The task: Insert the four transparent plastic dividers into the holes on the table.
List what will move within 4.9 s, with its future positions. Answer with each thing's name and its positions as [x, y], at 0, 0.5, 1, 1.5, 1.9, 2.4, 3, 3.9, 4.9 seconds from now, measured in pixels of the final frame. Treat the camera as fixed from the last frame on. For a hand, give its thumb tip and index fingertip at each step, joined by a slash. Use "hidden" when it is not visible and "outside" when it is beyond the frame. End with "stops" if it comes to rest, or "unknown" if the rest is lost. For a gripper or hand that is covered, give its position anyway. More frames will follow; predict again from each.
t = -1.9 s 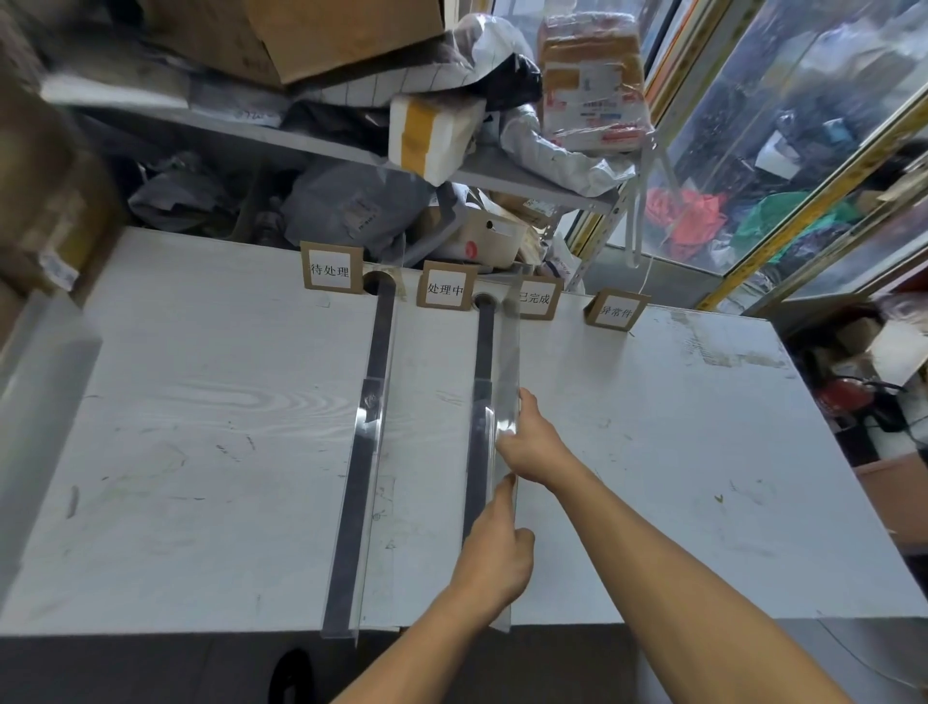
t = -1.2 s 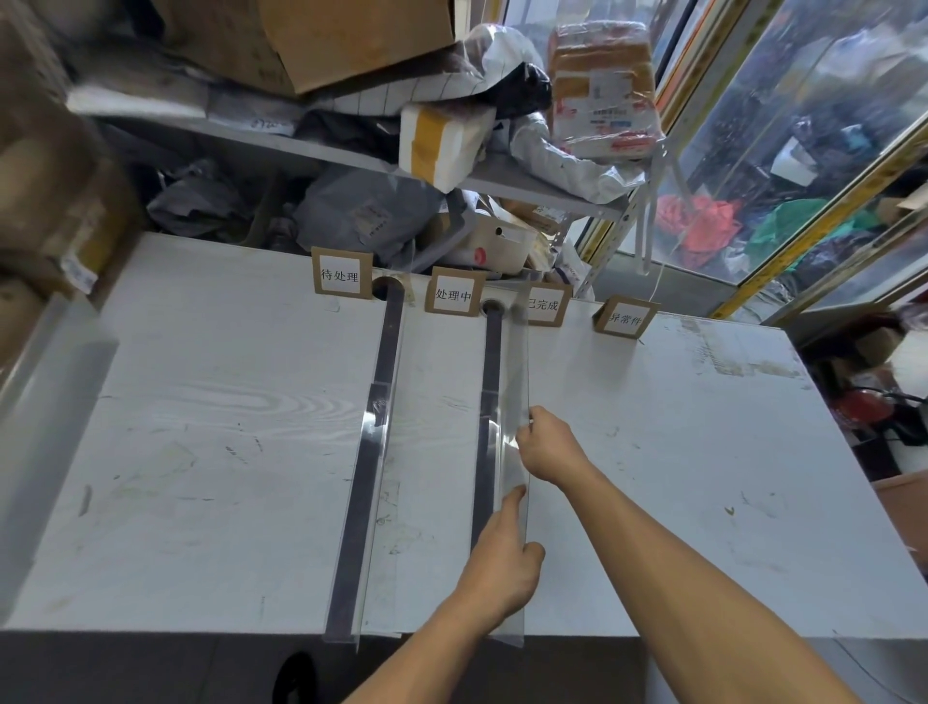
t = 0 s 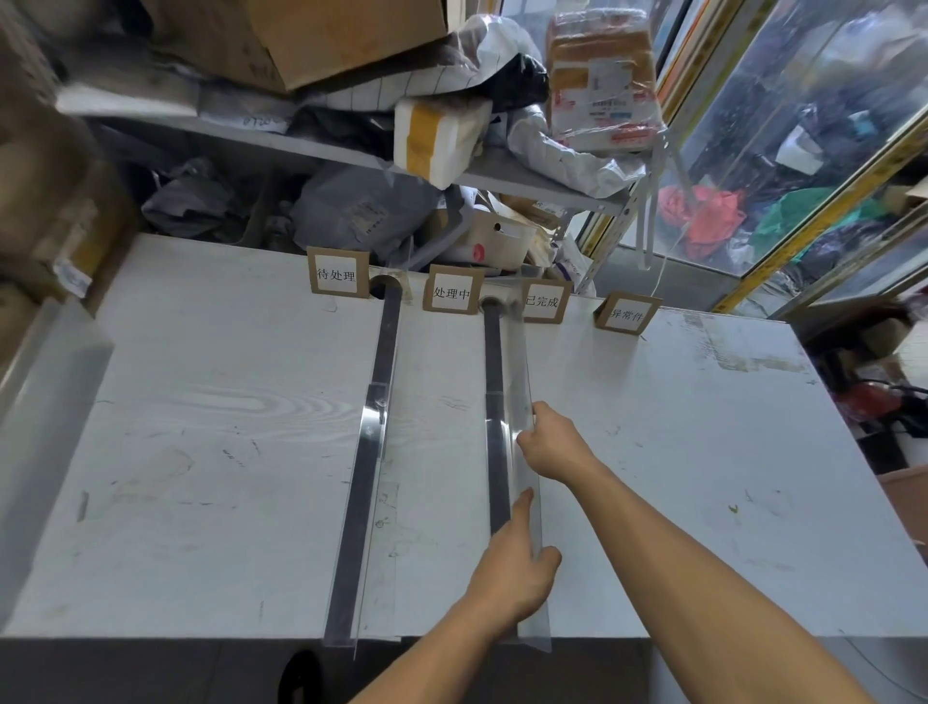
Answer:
clear plastic divider with black strip: [516, 501] [519, 506] [495, 508] stops
clear plastic divider with black strip: hidden hidden hidden hidden hidden outside outside [503, 259] [616, 388]
left hand: [555, 541]/[530, 483] [567, 537]/[525, 484] [510, 449]/[486, 412] [369, 397]/[356, 366] [235, 379]/[219, 349] outside outside [526, 320]/[527, 249] [652, 399]/[635, 356]
right hand: [524, 429]/[528, 412] [523, 435]/[534, 417] [500, 376]/[523, 348] [432, 357]/[453, 331] [259, 346]/[281, 313] outside/[22, 405] outside/[13, 407] [522, 211]/[536, 171] [626, 334]/[617, 320]

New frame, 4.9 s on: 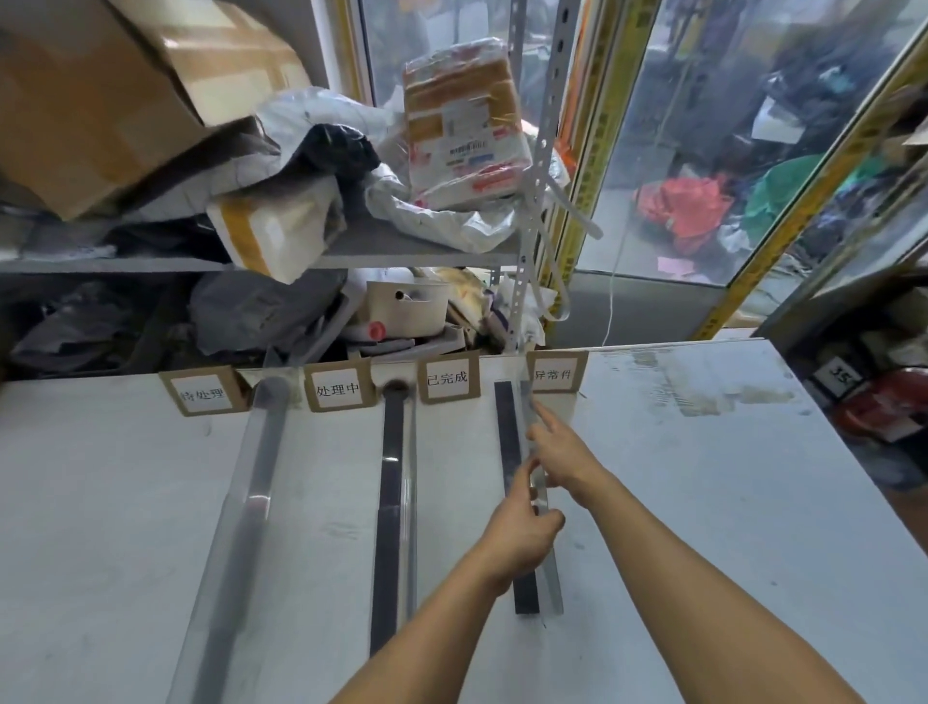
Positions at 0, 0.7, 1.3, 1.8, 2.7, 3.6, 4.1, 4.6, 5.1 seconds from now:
clear plastic divider with black strip: hidden hidden hidden hidden outside outside [440, 490] [547, 631] [560, 686]
left hand: [557, 510]/[537, 449] [579, 503]/[540, 449] [491, 456]/[468, 405] [75, 503]/[62, 459] outside outside [447, 556]/[438, 476] [597, 703]/[560, 605] outside/[572, 669]
right hand: [529, 416]/[524, 395] [530, 430]/[533, 408] [483, 395]/[497, 359] [29, 485]/[74, 415] outside outside [425, 417]/[435, 360] [550, 572]/[550, 524] [565, 645]/[586, 576]

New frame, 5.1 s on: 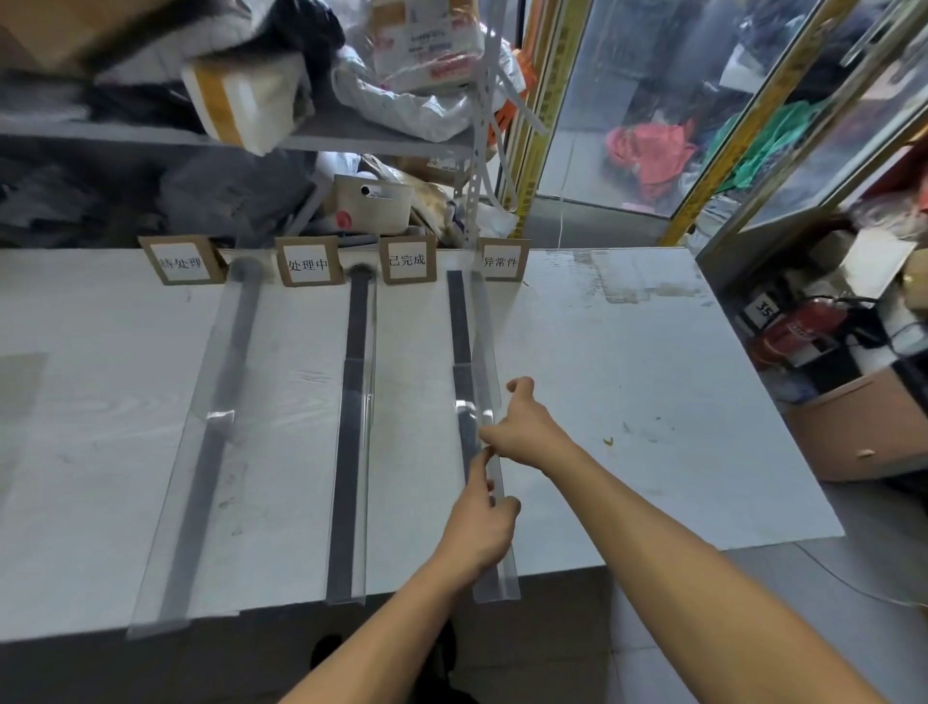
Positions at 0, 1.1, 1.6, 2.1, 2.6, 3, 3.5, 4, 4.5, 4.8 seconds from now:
clear plastic divider with black strip: [486, 476] [483, 443] stops
clear plastic divider with black strip: [14, 435] [14, 435] [14, 435] outside [8, 457] [56, 425] [107, 434] [74, 432] outside outside
clear plastic divider with black strip: hidden hidden hidden [3, 481] [20, 456] [63, 425] [123, 433] [104, 437] [141, 446] [172, 436]
left hand: [510, 493]/[489, 439] [476, 438]/[446, 392] [72, 348]/[70, 318] outside outside outside [32, 488]/[51, 448] outside outside outside
right hand: [486, 426]/[507, 388] [450, 352]/[481, 335] [76, 332]/[114, 301] outside outside/[4, 392] outside [38, 426]/[56, 418] outside/[62, 393] [27, 388]/[101, 371] [63, 380]/[136, 371]

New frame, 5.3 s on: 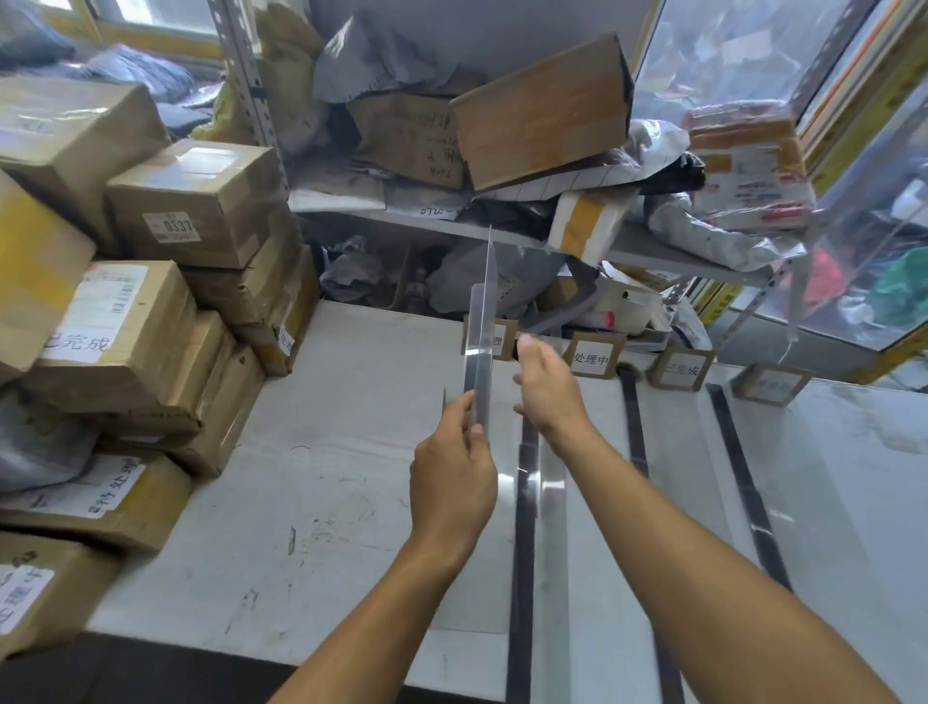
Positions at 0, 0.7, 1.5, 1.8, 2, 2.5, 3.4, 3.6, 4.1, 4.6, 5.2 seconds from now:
clear plastic divider with black strip: [481, 370] outside outside [898, 483] [890, 482] [882, 480] stops
clear plastic divider with black strip: [486, 530] [486, 530] [486, 530] [486, 530] [486, 530] [486, 530] [486, 530] [486, 530] [470, 509] [438, 486] [640, 386]
left hand: [481, 420]/[475, 386] outside outside outside outside outside [887, 407]/[857, 377] [749, 418]/[745, 385] [446, 509]/[413, 491] [397, 514]/[405, 510] [654, 434]/[631, 388]
right hand: [520, 334]/[510, 343] outside outside/[913, 414] [908, 427]/[888, 414] [902, 433]/[887, 418] [898, 438]/[888, 425] [882, 388]/[871, 350] [761, 402]/[752, 361] [506, 463]/[509, 428] [496, 449]/[508, 410] [740, 372]/[721, 327]

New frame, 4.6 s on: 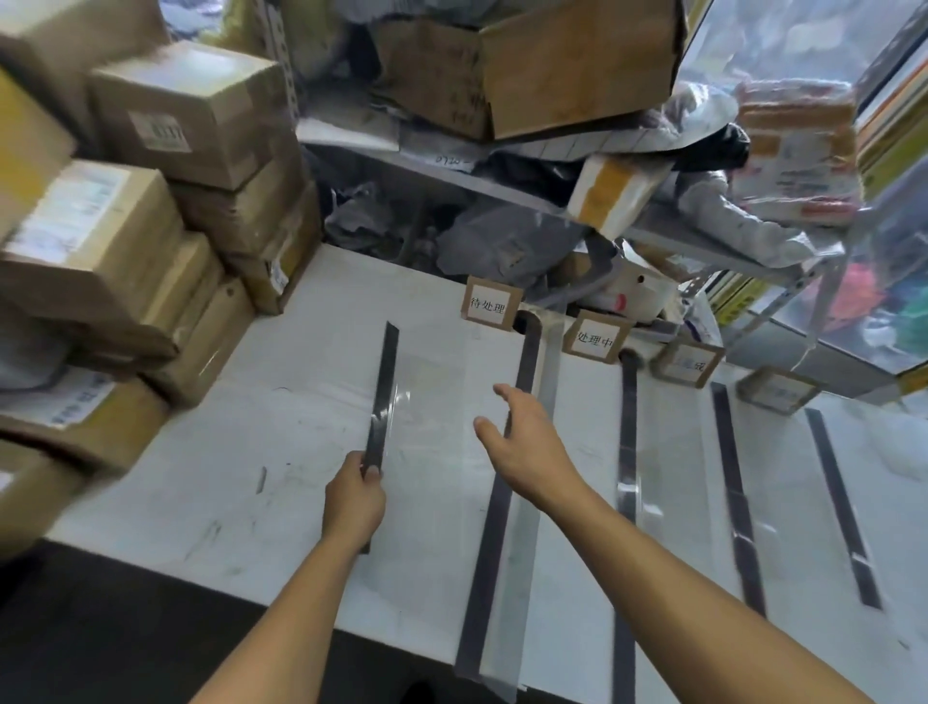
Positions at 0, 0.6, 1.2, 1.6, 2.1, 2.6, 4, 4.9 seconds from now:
clear plastic divider with black strip: [418, 447] [635, 369] outside [907, 659] [892, 687] [884, 686] [912, 693] [926, 692]
left hand: [369, 467]/[378, 465] [646, 419]/[630, 368] outside outside outside [913, 703]/[878, 662] [896, 636]/[867, 582] [892, 623]/[870, 571]
right hand: [477, 414]/[497, 377] [752, 363]/[739, 312] outside outside outside outside outside outside

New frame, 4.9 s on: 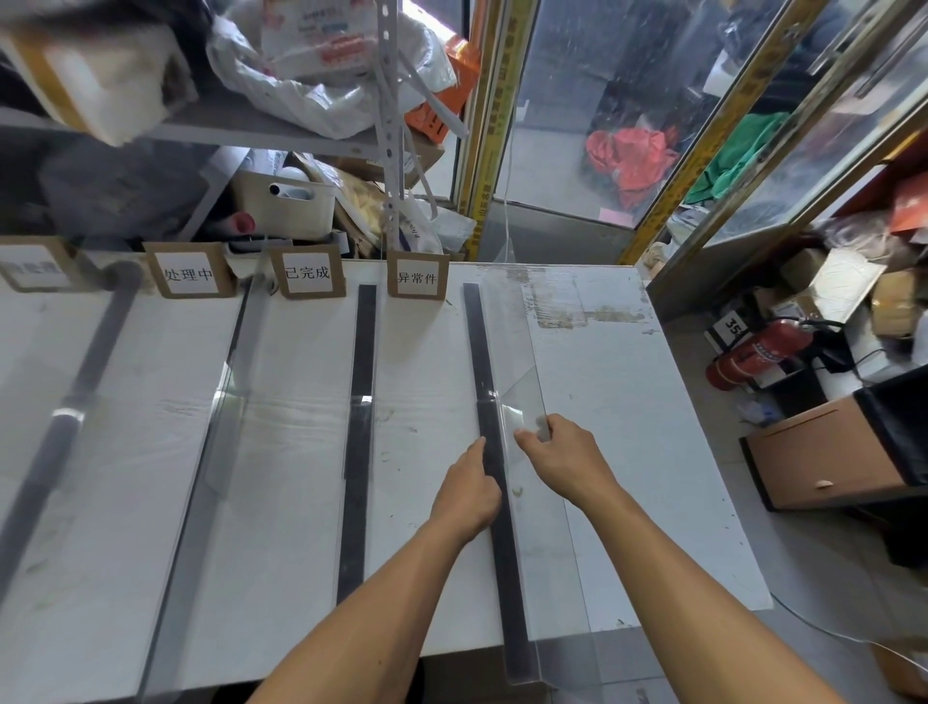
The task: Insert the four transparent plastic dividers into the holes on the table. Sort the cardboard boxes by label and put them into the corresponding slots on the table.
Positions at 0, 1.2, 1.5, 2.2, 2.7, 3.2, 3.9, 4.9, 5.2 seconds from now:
clear plastic divider with black strip: [531, 530] [522, 545] [517, 545] [517, 544] [517, 545] [517, 545] hidden hidden hidden
left hand: [480, 480]/[479, 434] [476, 478]/[475, 438] [472, 481]/[475, 439] [469, 477]/[473, 435] [474, 437]/[469, 404] [398, 326]/[392, 296] outside outside outside
right hand: [519, 425]/[534, 422] [524, 435]/[520, 433] [512, 437]/[516, 432] [500, 428]/[521, 423] [511, 387]/[545, 363] [423, 322]/[455, 284] outside outside outside

